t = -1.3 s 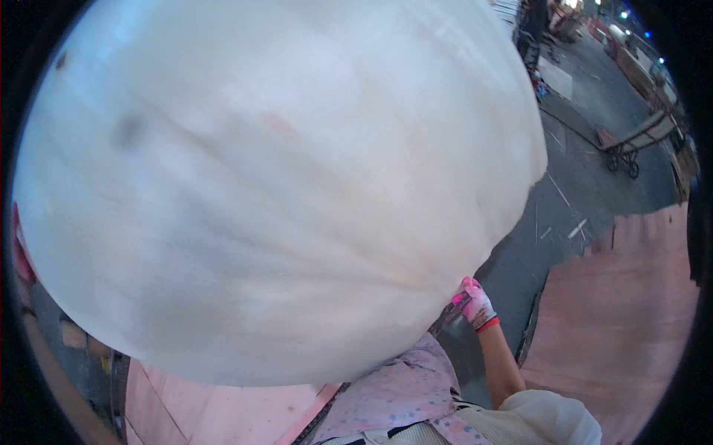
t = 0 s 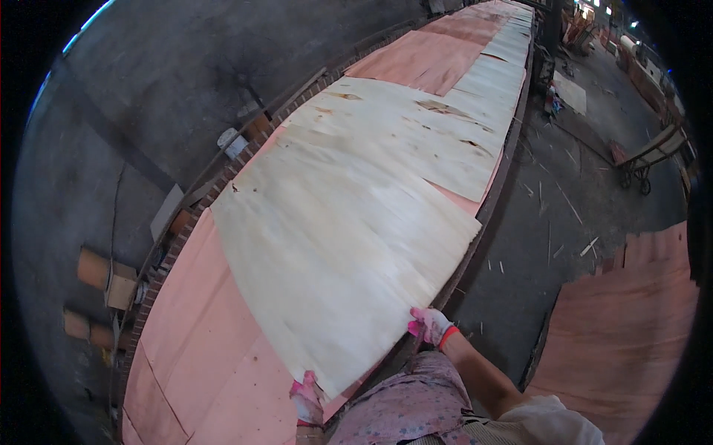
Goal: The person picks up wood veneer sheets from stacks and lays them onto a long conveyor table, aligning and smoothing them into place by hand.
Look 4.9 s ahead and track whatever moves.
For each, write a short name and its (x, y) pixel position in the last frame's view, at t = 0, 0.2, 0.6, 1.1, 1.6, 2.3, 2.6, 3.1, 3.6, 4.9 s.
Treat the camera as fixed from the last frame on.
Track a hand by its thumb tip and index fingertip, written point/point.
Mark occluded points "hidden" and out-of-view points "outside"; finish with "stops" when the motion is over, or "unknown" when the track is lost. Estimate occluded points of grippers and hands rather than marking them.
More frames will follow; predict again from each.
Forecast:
pale veneer sheet with a small dark mark: (334, 250) (337, 251) (329, 246) (343, 241) (362, 237) outside stops
left hand: (309, 372)/(311, 374) (316, 360)/(317, 371) (312, 368)/(312, 366) (344, 362)/(343, 362) (341, 395)/(339, 398) outside outside outside outside outside
right hand: (412, 309)/(412, 314) (418, 292)/(418, 298) (413, 292)/(415, 298) (419, 292)/(421, 295) (414, 301)/(419, 307) (378, 305)/(372, 299) (332, 332)/(328, 324) outside (332, 433)/(335, 431) outside

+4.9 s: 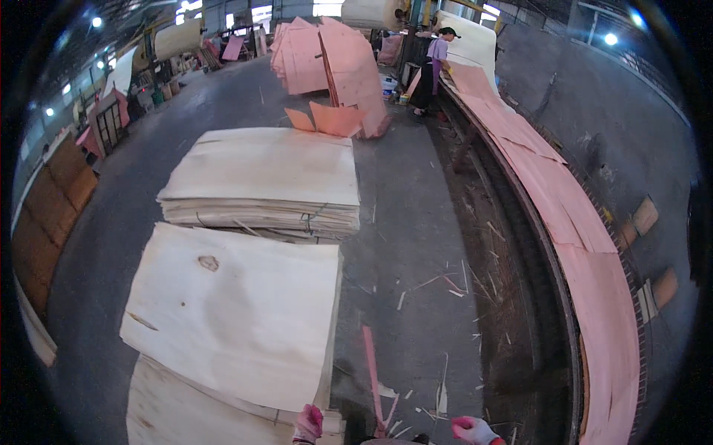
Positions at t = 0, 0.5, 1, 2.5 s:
pale veneer sheet with an oval knot: (234, 311) (265, 337) (411, 371) (605, 429)
left hand: (307, 405)/(313, 411) (317, 439)/outside (247, 421)/(256, 425) (633, 411)/(626, 415)
right hand: (452, 428)/(451, 423) (358, 410)/(356, 406) (521, 409)/(507, 407) outside

